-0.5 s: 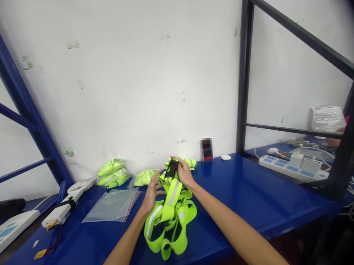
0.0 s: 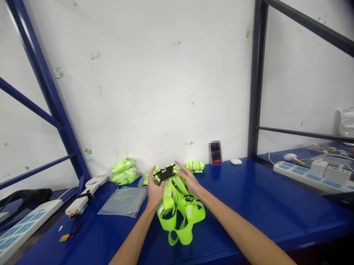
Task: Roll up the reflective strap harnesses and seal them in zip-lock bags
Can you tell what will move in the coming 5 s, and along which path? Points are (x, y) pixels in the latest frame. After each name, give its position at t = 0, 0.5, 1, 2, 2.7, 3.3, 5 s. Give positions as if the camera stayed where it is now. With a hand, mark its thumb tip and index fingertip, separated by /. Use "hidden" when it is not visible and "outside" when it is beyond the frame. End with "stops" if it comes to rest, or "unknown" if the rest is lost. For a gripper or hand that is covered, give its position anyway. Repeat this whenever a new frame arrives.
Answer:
neon yellow reflective strap harness: (178, 200) (171, 202) (176, 205) (177, 208) (176, 210) (178, 211) (172, 196)
left hand: (166, 179)/(157, 167) (160, 177)/(153, 169) (168, 183)/(171, 184) (169, 181)/(167, 178) (173, 184)/(175, 182) (169, 181)/(176, 181) (164, 177)/(165, 177)
right hand: (177, 173)/(175, 162) (175, 185)/(168, 180) (181, 176)/(182, 179) (180, 175)/(180, 166) (181, 175)/(180, 169) (180, 179)/(182, 176) (173, 188)/(172, 173)

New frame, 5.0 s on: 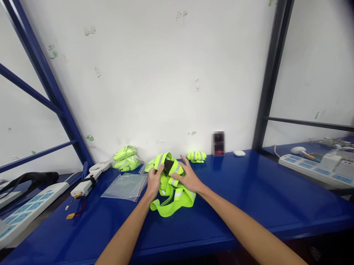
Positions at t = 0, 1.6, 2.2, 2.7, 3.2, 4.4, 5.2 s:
neon yellow reflective strap harness: (172, 184) (178, 192) (178, 193) (175, 190) (173, 191) (175, 189) (183, 177)
left hand: (165, 165)/(166, 165) (182, 181)/(182, 171) (182, 179)/(183, 172) (177, 184)/(179, 174) (173, 182)/(173, 180) (174, 174)/(174, 166) (183, 186)/(183, 177)
right hand: (173, 176)/(173, 162) (185, 157)/(183, 158) (176, 167)/(177, 158) (188, 156)/(189, 151) (186, 166)/(182, 153) (177, 172)/(175, 168) (193, 158)/(193, 157)

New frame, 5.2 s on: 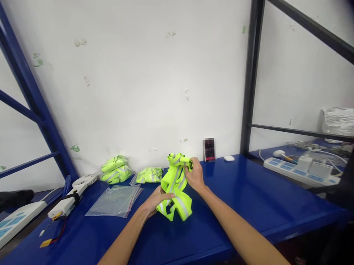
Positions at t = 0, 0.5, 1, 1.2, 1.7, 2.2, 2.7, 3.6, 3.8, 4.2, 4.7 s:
neon yellow reflective strap harness: (175, 187) (166, 195) (172, 184) (172, 192) (171, 203) (168, 181) (172, 170) (180, 170) (181, 171) (173, 181) (168, 190)
right hand: (185, 167)/(185, 165) (181, 181)/(172, 175) (168, 192)/(164, 184) (169, 198)/(164, 193) (178, 202)/(173, 199) (172, 182)/(168, 177) (175, 172)/(173, 168) (182, 167)/(182, 162) (183, 167)/(183, 165) (176, 183)/(173, 181) (176, 191)/(171, 191)

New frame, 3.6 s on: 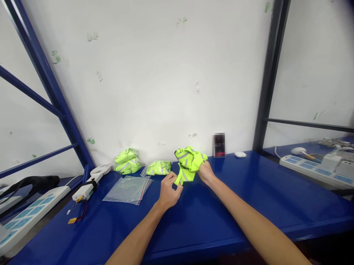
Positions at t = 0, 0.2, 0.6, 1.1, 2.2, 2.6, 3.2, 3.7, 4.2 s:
neon yellow reflective strap harness: (189, 163) (190, 163) (182, 173) (178, 181) (181, 188) (190, 199) (177, 176) (178, 181) (180, 175)
clear zip-lock bag: (127, 188) (127, 188) (127, 188) (127, 188) (127, 188) (127, 188) (127, 188) (140, 185) (153, 180)
left hand: (179, 181)/(178, 186) (181, 181)/(181, 187) (179, 176)/(181, 179) (181, 186)/(175, 167) (181, 182)/(178, 183) (185, 188)/(184, 188) (167, 172)/(167, 167) (155, 188)/(150, 196) (165, 185)/(162, 190)
right hand: (191, 160)/(192, 155) (192, 161)/(192, 158) (186, 175)/(182, 173) (185, 183)/(180, 182) (179, 199)/(178, 187) (186, 198)/(182, 197) (184, 185)/(175, 171) (177, 192)/(173, 175) (179, 180)/(179, 171)

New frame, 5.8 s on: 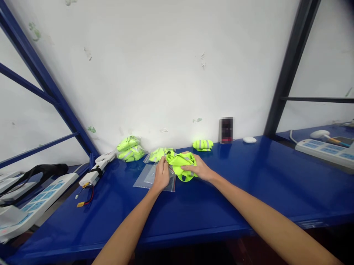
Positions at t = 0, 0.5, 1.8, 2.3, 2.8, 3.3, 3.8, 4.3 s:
neon yellow reflective strap harness: (183, 165) (187, 167) (186, 169) (187, 171) (184, 169) (184, 168) (181, 172) (181, 176)
clear zip-lock bag: (158, 170) (158, 166) (160, 162) (160, 163) (160, 162) (159, 161) stops
left hand: (167, 160)/(170, 165) (175, 165)/(178, 163) (178, 173)/(179, 157) (180, 177)/(179, 159) (181, 178)/(181, 158) (175, 172)/(178, 157) (175, 170)/(179, 156) (174, 168)/(179, 162)
right hand: (182, 168)/(180, 159) (186, 173)/(183, 164) (182, 170)/(181, 163) (184, 173)/(184, 166) (185, 175)/(179, 163) (183, 173)/(178, 155) (179, 168)/(175, 159) (179, 173)/(178, 171)

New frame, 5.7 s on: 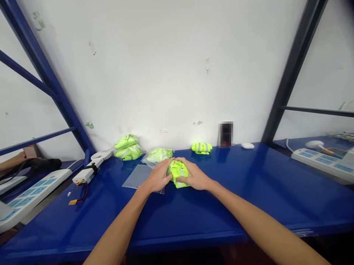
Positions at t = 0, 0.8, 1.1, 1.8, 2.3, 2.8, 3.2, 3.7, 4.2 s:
neon yellow reflective strap harness: (179, 173) (185, 165) (187, 166) (184, 163) (185, 161) (185, 161) (184, 165) (186, 161) (181, 163)
clear zip-lock bag: (157, 161) (160, 162) (160, 162) (161, 159) (162, 155) (161, 157) (161, 158) (162, 156) (159, 156)
left hand: (173, 174)/(176, 159) (174, 170)/(176, 154) (179, 177)/(179, 157) (172, 166)/(177, 152) (174, 165)/(173, 166) (176, 164)/(173, 160) (175, 164)/(174, 166) (175, 164)/(175, 164) (171, 168)/(169, 173)
right hand: (177, 181)/(174, 161) (183, 164)/(180, 160) (186, 162)/(183, 161) (182, 161)/(181, 155) (185, 157)/(184, 153) (186, 157)/(185, 154) (183, 161)/(182, 157) (185, 158)/(184, 155) (180, 161)/(183, 152)

